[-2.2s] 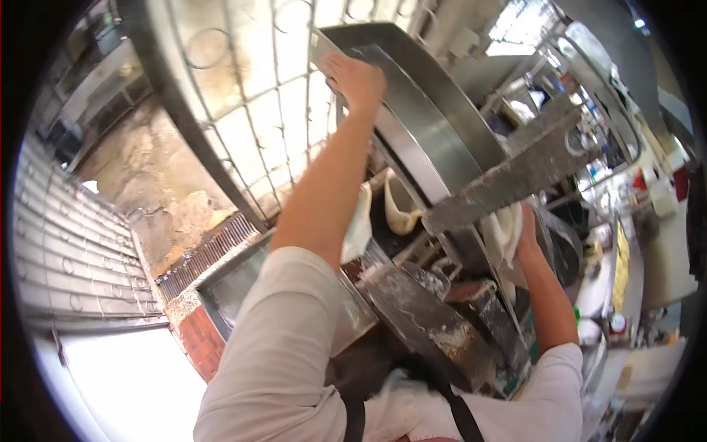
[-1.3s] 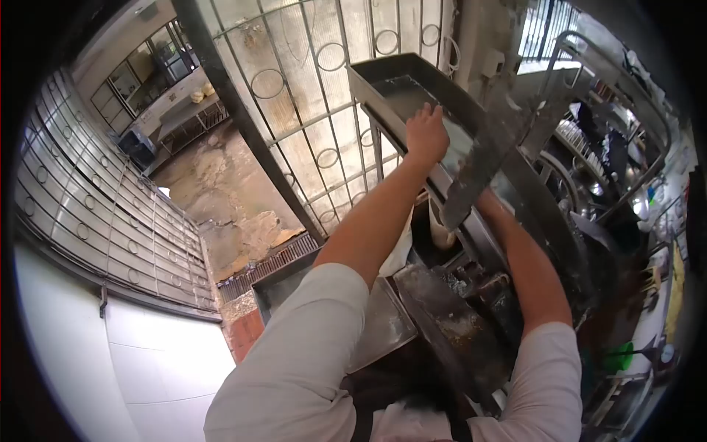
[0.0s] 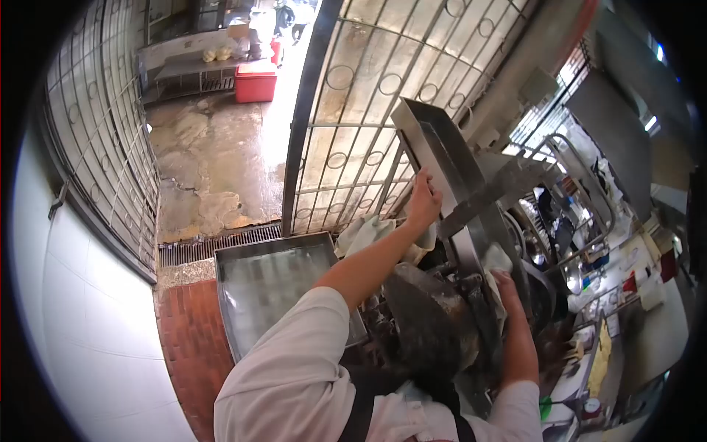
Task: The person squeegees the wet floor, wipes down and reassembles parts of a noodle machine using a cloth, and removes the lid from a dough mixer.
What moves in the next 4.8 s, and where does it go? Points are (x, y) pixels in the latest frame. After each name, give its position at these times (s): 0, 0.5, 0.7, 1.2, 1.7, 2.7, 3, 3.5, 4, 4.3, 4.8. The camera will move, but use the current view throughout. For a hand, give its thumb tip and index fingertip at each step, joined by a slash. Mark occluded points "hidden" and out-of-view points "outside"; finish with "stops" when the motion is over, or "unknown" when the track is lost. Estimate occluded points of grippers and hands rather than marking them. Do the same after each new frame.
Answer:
white cleaning cloth: (496, 282) (508, 311) (520, 299) (513, 303) (532, 342) (496, 330) stops
deep steel feed tray: (464, 197) (475, 220) stops
left hand: (434, 190)/(424, 166) (392, 200)/(384, 181) (416, 223)/(408, 200) (488, 281)/(485, 260) (529, 329)/(530, 314) (493, 329)/(500, 308) stops
right hand: (501, 283)/(498, 279) (517, 314)/(516, 313) (524, 293)/(526, 291) (513, 315)/(516, 301) (544, 352)/(554, 334) (492, 320)/(504, 302) stops

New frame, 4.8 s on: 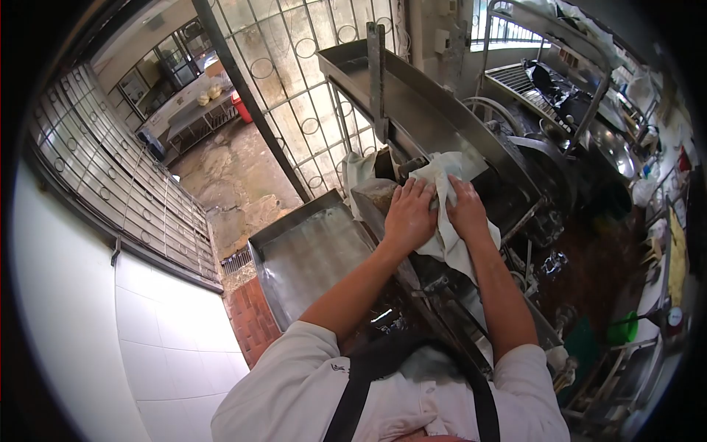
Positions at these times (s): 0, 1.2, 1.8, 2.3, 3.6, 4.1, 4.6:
white cleaning cloth: (447, 207) (448, 207) (447, 207) (447, 208) (446, 208) (443, 196) (483, 121)
left hand: (433, 209)/(431, 184) (433, 209)/(431, 184) (433, 210)/(431, 185) (434, 210)/(431, 185) (433, 209)/(430, 184) (431, 193)/(416, 162) (436, 192)/(421, 162)
right hand: (446, 200)/(452, 175) (445, 199)/(452, 175) (445, 199)/(452, 175) (445, 199)/(452, 175) (445, 198)/(452, 174) (442, 194)/(443, 168) (493, 117)/(502, 117)

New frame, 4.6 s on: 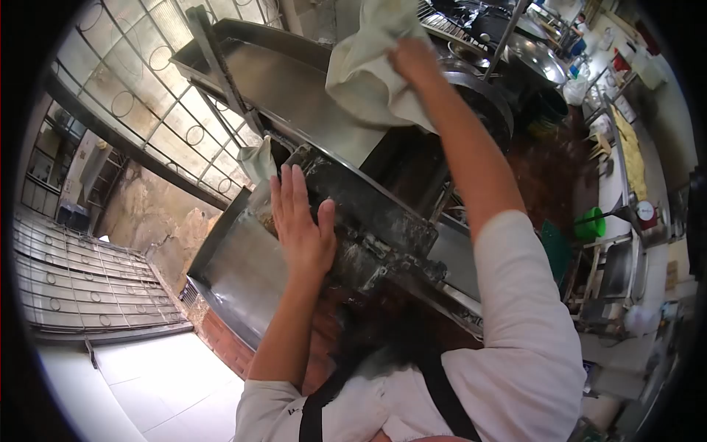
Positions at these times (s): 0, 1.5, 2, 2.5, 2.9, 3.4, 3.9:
white cleaning cloth: (376, 69) (511, 276) (410, 218) (448, 241) (488, 226) (466, 217) (448, 208)
left hand: (328, 200)/(297, 168) (467, 218)/(465, 187) (457, 222)/(442, 189) (454, 221)/(439, 193) (454, 217)/(437, 193) unknown
right hand: (388, 61)/(400, 57) (510, 291)/(515, 275) (403, 224)/(399, 217) (445, 259)/(443, 248) (489, 231)/(489, 228) (460, 228)/(457, 224) (442, 213)/(437, 211)

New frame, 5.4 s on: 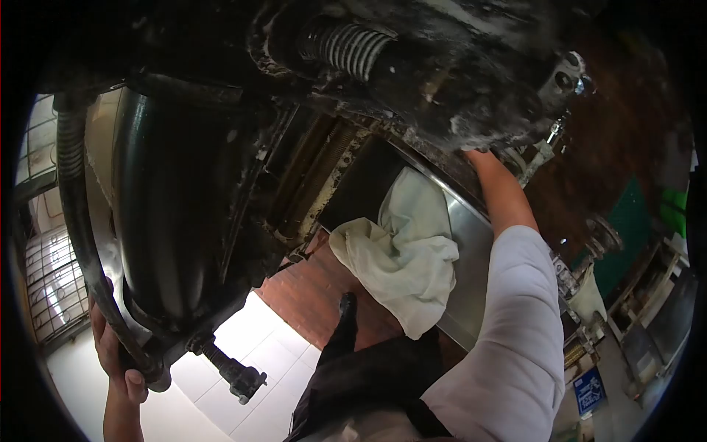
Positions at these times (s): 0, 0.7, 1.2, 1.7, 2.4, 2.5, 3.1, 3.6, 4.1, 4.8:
white cleaning cloth: (402, 250) (395, 259) (399, 238) (411, 334) (364, 262) (372, 250) (415, 284) (340, 349) hidden (69, 186)
left hand: (134, 375)/(113, 310) (138, 383)/(109, 314) (131, 384)/(105, 318) (137, 375)/(114, 355) (279, 357)/(272, 340) (278, 357)/(273, 340) (290, 342)/(291, 325) (312, 386)/(309, 358) unknown
right hand: (453, 134)/(460, 126) (417, 282)/(416, 256) (415, 248)/(421, 224) (412, 340)/(424, 331) (337, 240)/(354, 231) (337, 229)/(356, 220) (378, 268)/(387, 266) (352, 382)/(347, 364) (462, 364)/(474, 347) (409, 136)/(392, 151)

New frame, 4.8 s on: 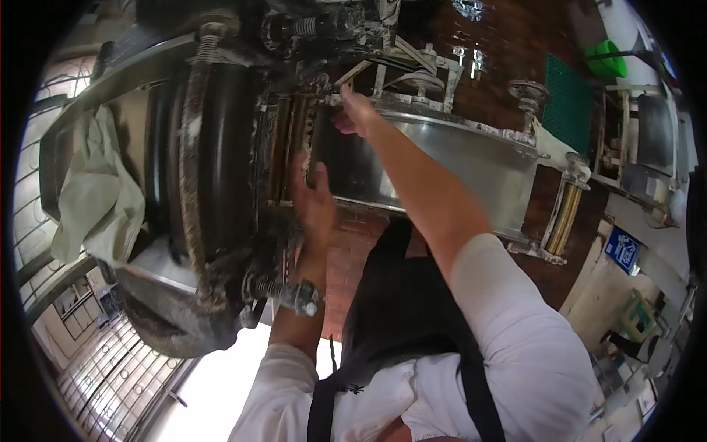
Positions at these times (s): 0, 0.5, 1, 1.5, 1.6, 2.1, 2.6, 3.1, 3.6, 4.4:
coarse-grooved brass noodle cutter: (564, 215) (564, 215) (564, 215) (564, 215) (564, 215) (564, 215) (557, 219) (536, 213) stops
fine-grooved brass noodle cutter: (291, 146) (291, 146) (291, 146) (291, 146) (291, 146) (291, 146) (291, 146) (291, 146) (286, 148) (467, 183)
left hand: (319, 164)/(303, 153) (291, 123)/(262, 122) (298, 120)/(268, 117) (299, 122)/(269, 118) (299, 120)/(270, 116) (299, 120)/(269, 117) (289, 119)/(256, 122) (302, 119)/(265, 120) (257, 125)/(254, 130) (456, 149)/(457, 155)
right hand: (342, 88)/(336, 106) (326, 84)/(323, 92) (333, 82)/(332, 89) (336, 88)/(338, 97) (332, 85)/(331, 97) (556, 172)/(555, 170) (576, 199)/(564, 201) (554, 192)/(542, 193) (407, 146)/(399, 139) (488, 147)/(478, 150)

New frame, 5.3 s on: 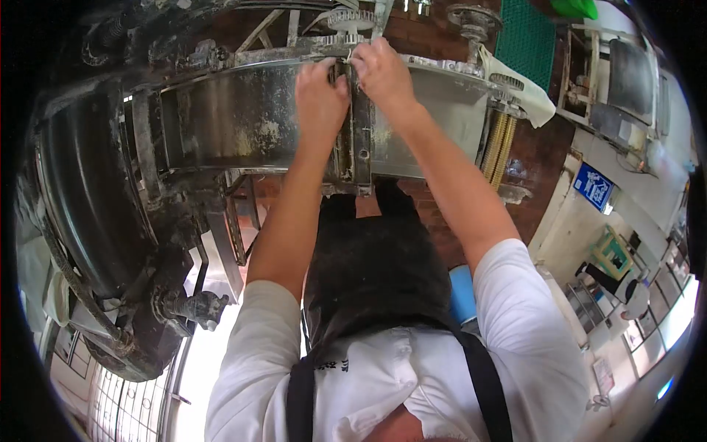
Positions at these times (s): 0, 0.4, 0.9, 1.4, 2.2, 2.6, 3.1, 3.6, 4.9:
long shallow steel tray: (326, 119) (326, 119) (326, 119) (326, 119) (326, 119) (326, 119) (326, 119) (313, 122) (473, 175)
fine-grooved brass noodle cutter: (348, 119) (353, 117) (354, 120) (343, 119) (362, 127) (350, 126) (548, 183) (528, 159) hidden
left hand: (338, 74)/(332, 65) (340, 86)/(333, 77) (359, 65)/(352, 64) (312, 94)/(313, 93) (336, 82)/(354, 89) (323, 82)/(336, 97) (379, 139)/(371, 119) (376, 137)/(369, 117) (374, 216)/(375, 212)
right hand: (357, 61)/(361, 55) (409, 101)/(410, 99) (373, 58)/(375, 55) (371, 104)/(381, 86) (347, 115)/(354, 95) (379, 86)/(366, 104) (571, 159)/(551, 154) (548, 137)/(542, 140) (594, 283)/(584, 252)

